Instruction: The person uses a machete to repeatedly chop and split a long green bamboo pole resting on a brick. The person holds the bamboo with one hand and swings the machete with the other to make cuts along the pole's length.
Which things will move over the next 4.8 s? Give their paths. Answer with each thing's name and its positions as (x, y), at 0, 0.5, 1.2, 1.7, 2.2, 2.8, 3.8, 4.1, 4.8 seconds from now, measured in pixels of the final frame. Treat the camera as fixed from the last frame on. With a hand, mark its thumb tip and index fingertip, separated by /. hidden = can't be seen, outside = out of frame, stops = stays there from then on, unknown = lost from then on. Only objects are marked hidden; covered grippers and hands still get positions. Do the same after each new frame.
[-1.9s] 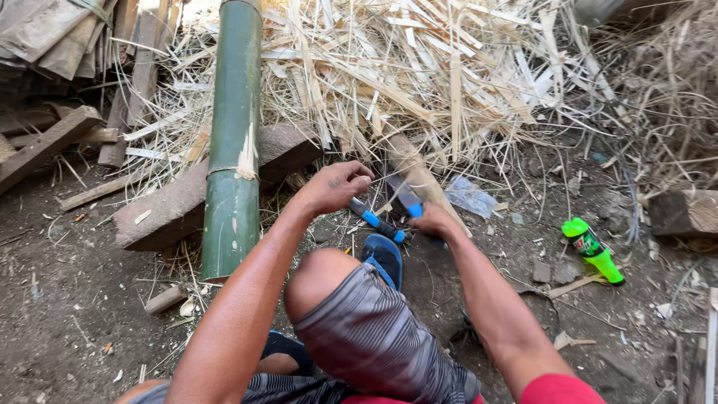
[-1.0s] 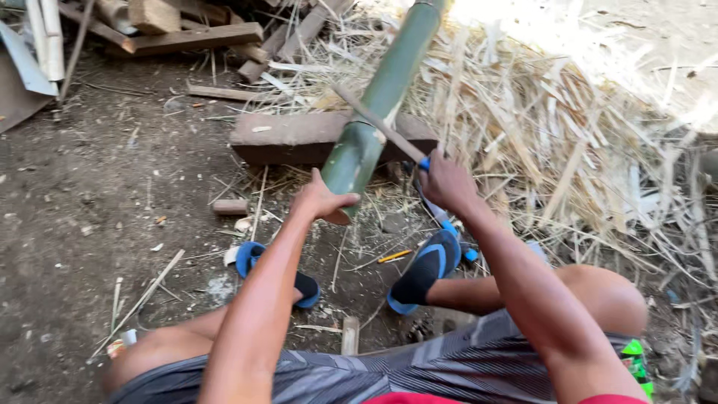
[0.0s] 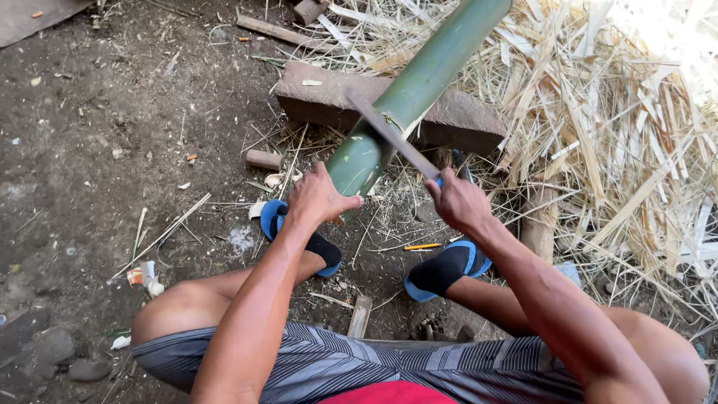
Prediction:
blue-handled machete: (403, 146) (398, 145) (397, 137) (411, 135) (383, 156) (436, 126) (382, 157) (430, 133) (386, 182)
left hand: (357, 207)/(314, 167) (352, 210)/(314, 175) (350, 197)/(313, 165) (350, 197)/(316, 165) (346, 196)/(318, 170) (347, 195)/(316, 168) (350, 195)/(315, 168) (352, 199)/(317, 170) (357, 209)/(334, 172)
right hand: (430, 182)/(448, 185) (421, 186)/(443, 191) (422, 179)/(444, 184) (441, 170)/(457, 172) (417, 185)/(435, 184) (445, 158)/(457, 167) (426, 179)/(441, 178) (447, 165)/(461, 173) (435, 193)/(449, 192)

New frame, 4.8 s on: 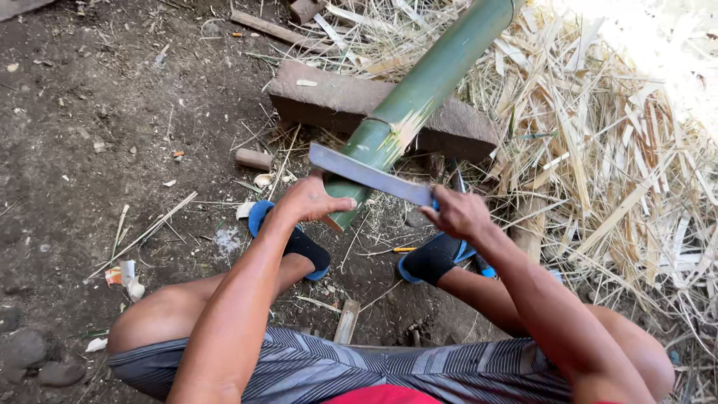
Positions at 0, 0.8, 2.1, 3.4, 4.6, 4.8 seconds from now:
blue-handled machete: (381, 180) (427, 139) (376, 171) (426, 141) (397, 147) (454, 126)
right hand: (431, 193)/(445, 191) (442, 174)/(461, 179) (418, 202)/(440, 199) (446, 176)/(462, 178) (420, 185)/(435, 187) (453, 171)/(460, 185)

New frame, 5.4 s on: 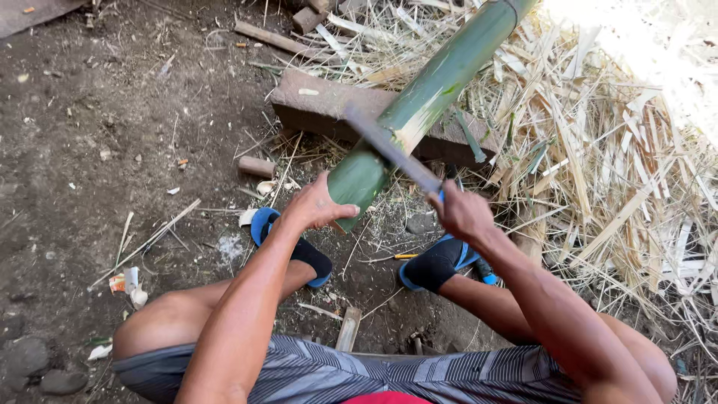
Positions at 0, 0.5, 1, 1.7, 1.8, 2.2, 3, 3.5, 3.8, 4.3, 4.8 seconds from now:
blue-handled machete: (401, 158) (411, 150) (435, 141) (388, 168) (378, 173) (400, 159) (371, 181) (449, 136) (401, 146) (428, 132) (439, 146)
left hand: (353, 215)/(325, 175) (361, 218)/(326, 167) (358, 219)/(325, 170) (350, 210)/(311, 166) (351, 209)/(313, 173) (350, 212)/(310, 167) (349, 209)/(312, 167) (348, 206)/(316, 168) (346, 203)/(313, 164) (347, 205)/(315, 168) (357, 213)/(321, 165)
right hand: (433, 192)/(450, 198) (433, 192)/(454, 193) (455, 175)/(475, 181) (424, 203)/(436, 202) (416, 209)/(432, 203) (432, 194)/(449, 200) (417, 200)/(436, 199) (452, 173)/(465, 183) (418, 194)/(433, 194) (431, 182)/(446, 187) (450, 192)/(467, 196)

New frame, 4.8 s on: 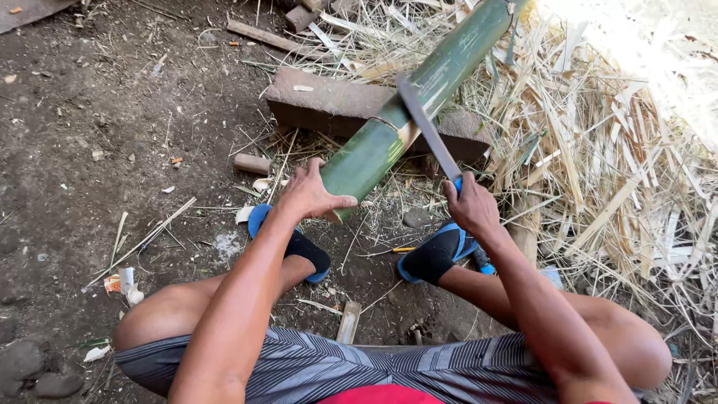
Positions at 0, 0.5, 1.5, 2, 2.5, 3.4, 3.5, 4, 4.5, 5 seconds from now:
blue-handled machete: (433, 138) (380, 177) (439, 134) (411, 145) (388, 170) (450, 137) (444, 133) (397, 162) (453, 118) (401, 160)
left hand: (353, 206)/(316, 160) (352, 205)/(313, 165) (354, 204)/(314, 168) (359, 208)/(316, 163) (361, 210)/(320, 170) (341, 189)/(336, 180) (344, 196)/(328, 175) (351, 205)/(311, 162) stops
right hand: (445, 184)/(462, 187) (427, 187)/(445, 187) (452, 171)/(467, 181) (435, 183)/(453, 188) (433, 188)/(450, 189) (459, 185)/(478, 186) (456, 182)/(476, 181) (418, 198)/(436, 195) (449, 159)/(465, 171) (420, 199)/(439, 198)

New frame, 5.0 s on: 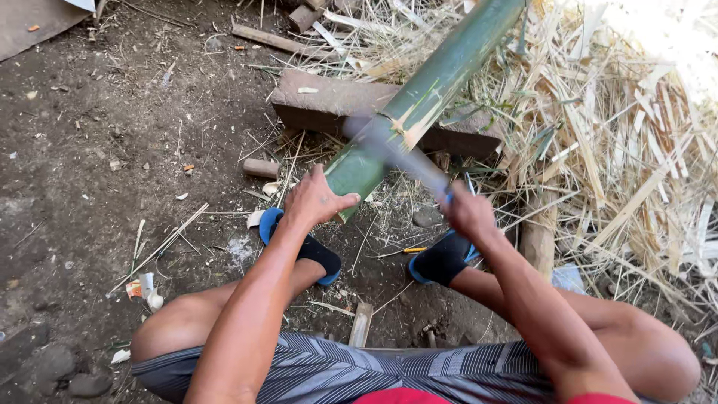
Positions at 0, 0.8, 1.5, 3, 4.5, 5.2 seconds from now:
blue-handled machete: (409, 162) (400, 162) (424, 139) (433, 137) (458, 130) (381, 172)
long green bamboo pole: (420, 101) (420, 102) (425, 96) (440, 103) (433, 107) (446, 102)
left hand: (357, 203)/(318, 165) (354, 199)/(315, 169) (356, 202)/(316, 163) (364, 208)/(323, 173) (364, 205)/(326, 174) (368, 211)/(338, 168)
right hand: (429, 201)/(449, 199) (423, 205)/(440, 203) (445, 177)/(464, 181) (450, 179)/(470, 184) (469, 174)/(475, 188) (426, 207)/(442, 203)

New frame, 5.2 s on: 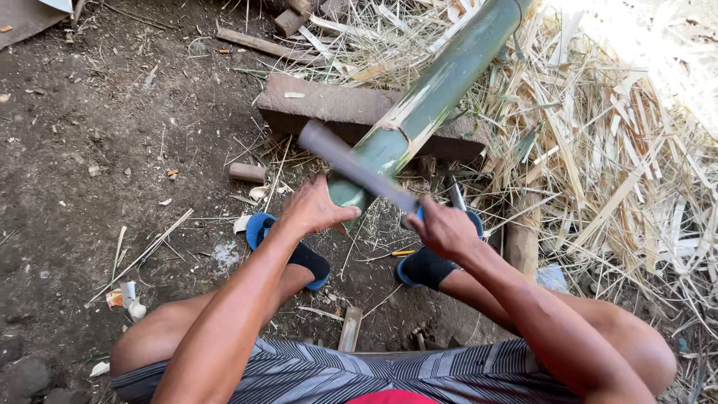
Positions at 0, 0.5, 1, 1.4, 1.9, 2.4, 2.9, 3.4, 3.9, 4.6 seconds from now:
blue-handled machete: (368, 176) (400, 171) (453, 121) (408, 160) (415, 153) (410, 154) (440, 130) (411, 157) (414, 137) (358, 196)
left hand: (356, 215)/(325, 173) (355, 214)/(322, 175) (353, 213)/(318, 171) (352, 210)/(319, 174) (351, 210)/(320, 176) (361, 217)/(321, 169) (362, 220)/(321, 172) (371, 225)/(329, 178) (360, 215)/(338, 187) (373, 225)/(331, 179)
right hand: (413, 209)/(429, 205) (433, 198)/(444, 202) (457, 163)/(474, 180) (425, 203)/(441, 202) (430, 199)/(444, 200) (431, 199)/(444, 199) (450, 178)/(464, 187) (448, 183)/(466, 181) (432, 185)/(447, 187) (426, 196)/(439, 188)

